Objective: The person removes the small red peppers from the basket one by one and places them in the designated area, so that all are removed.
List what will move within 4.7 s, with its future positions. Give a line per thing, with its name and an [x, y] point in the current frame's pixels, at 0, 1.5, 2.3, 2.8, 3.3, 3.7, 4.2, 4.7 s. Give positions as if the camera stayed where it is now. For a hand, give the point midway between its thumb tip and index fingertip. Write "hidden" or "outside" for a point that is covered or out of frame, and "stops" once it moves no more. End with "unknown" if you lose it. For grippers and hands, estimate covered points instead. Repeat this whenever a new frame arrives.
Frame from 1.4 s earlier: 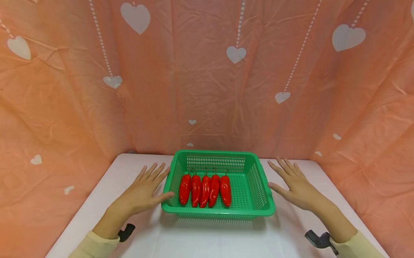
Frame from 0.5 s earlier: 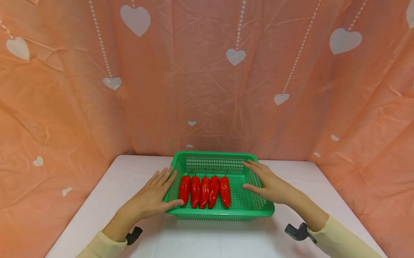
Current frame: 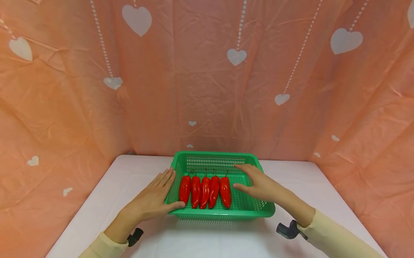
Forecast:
right hand: [232, 176] [223, 182] [225, 184] [224, 185] [224, 186] [223, 188] [224, 187] [223, 183]

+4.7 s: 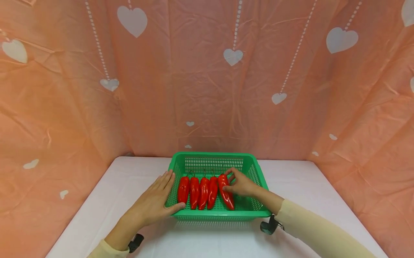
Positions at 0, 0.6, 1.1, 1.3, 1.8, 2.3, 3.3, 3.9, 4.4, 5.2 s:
small red pepper: [226, 192] [228, 183] [240, 174] [247, 172] [264, 171] [273, 174] [276, 185] [276, 190] stops
right hand: [221, 183] [223, 173] [236, 164] [243, 161] [260, 161] [269, 164] [272, 177] [270, 181] stops

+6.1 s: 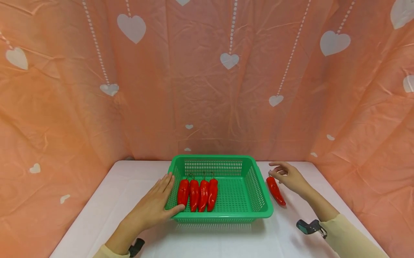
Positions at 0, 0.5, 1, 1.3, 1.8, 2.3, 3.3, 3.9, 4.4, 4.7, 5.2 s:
right hand: [267, 170] [254, 167] [241, 168] [233, 170] [224, 175] [217, 180] [212, 188] stops

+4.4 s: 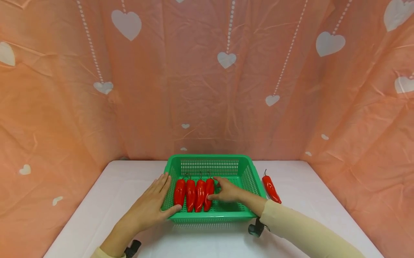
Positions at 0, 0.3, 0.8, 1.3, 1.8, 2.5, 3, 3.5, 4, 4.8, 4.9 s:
small red pepper: [209, 194] [209, 194] [210, 193] [211, 190] [213, 186] [225, 172] [243, 168] [262, 165] [274, 172] [280, 184] [280, 185]
right hand: [208, 188] [207, 189] [208, 187] [208, 184] [210, 178] [223, 166] [241, 161] [261, 159] [273, 166] [278, 179] [278, 180]

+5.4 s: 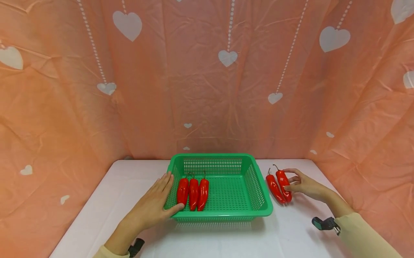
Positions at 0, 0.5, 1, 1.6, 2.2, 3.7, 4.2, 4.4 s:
right hand: [282, 180] [281, 182] [281, 183] [281, 185] [281, 185] [273, 165] [259, 163] [253, 164]

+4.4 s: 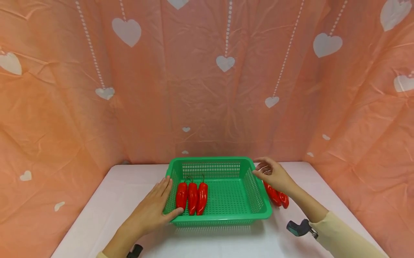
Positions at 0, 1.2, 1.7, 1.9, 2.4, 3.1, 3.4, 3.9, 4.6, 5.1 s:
right hand: [251, 167] [219, 182] [209, 188] [207, 190] [203, 190] [201, 192] stops

